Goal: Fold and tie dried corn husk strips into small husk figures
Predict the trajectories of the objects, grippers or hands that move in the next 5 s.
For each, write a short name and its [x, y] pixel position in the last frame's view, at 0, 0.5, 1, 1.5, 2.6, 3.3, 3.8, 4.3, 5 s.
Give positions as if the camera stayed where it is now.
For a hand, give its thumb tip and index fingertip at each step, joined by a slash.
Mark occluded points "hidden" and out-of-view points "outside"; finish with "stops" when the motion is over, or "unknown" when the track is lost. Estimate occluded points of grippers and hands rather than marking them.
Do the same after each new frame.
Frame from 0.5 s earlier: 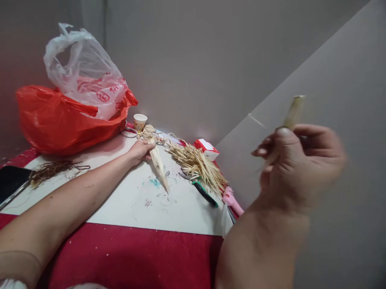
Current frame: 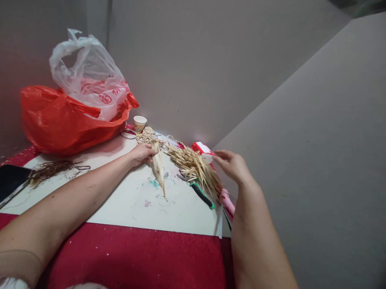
pale dried corn husk: [159, 167] [157, 166] [156, 169] [159, 168] [160, 164] [166, 152] [177, 141] [209, 130] [158, 155]
left hand: [159, 154]/[160, 152] [160, 152]/[156, 152] [160, 155]/[157, 156] [162, 154]/[161, 155] [156, 151]/[154, 149] [167, 151]/[166, 153] [165, 159]/[162, 159] [150, 147]/[151, 147] [160, 150]/[156, 152]
right hand: [214, 158]/[213, 156] [158, 152]/[160, 154] [158, 155]/[161, 158] unknown

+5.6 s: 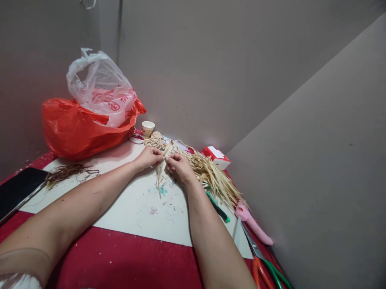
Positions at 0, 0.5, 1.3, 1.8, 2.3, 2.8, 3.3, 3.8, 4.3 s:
pale dried corn husk: [163, 164] [163, 163] [164, 166] [158, 159] [161, 157] [170, 160] [169, 162] [175, 156] hidden
thin corn husk strip: hidden hidden hidden [190, 147] [233, 151] hidden hidden hidden hidden
left hand: [166, 159]/[162, 161] [165, 158]/[163, 159] [166, 156]/[163, 156] [158, 152]/[157, 151] [160, 152]/[159, 150] [170, 158]/[167, 155] [170, 160]/[167, 158] [166, 151]/[163, 148] [160, 148]/[158, 145]
right hand: [165, 159]/[168, 161] [166, 159]/[169, 161] [173, 153]/[175, 154] [190, 146]/[189, 148] [238, 151]/[235, 154] [170, 154]/[171, 157] [169, 156]/[172, 160] [188, 151]/[189, 154] [255, 154]/[252, 153]

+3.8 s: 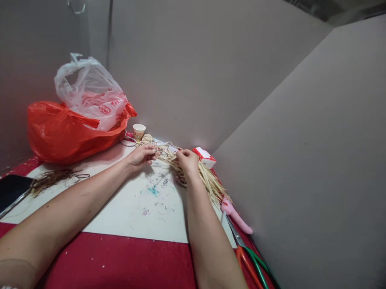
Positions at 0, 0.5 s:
right hand: [178, 153]/[179, 155] [235, 154]/[233, 154]

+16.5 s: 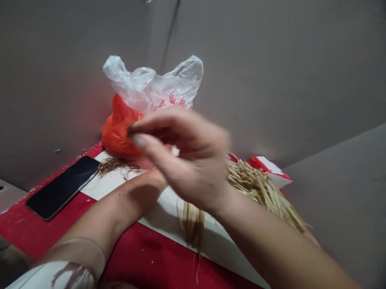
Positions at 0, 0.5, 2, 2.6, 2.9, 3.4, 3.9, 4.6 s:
narrow dried corn husk: hidden hidden [210, 171] [206, 170] [225, 179] [215, 179] [218, 174] [210, 174]
right hand: [138, 142]/[132, 144] [208, 153]/[208, 160] [233, 158]/[226, 162] [223, 161]/[221, 163] [247, 162]/[244, 166] [229, 160]/[225, 162] [240, 159]/[236, 161] [225, 161]/[220, 163]

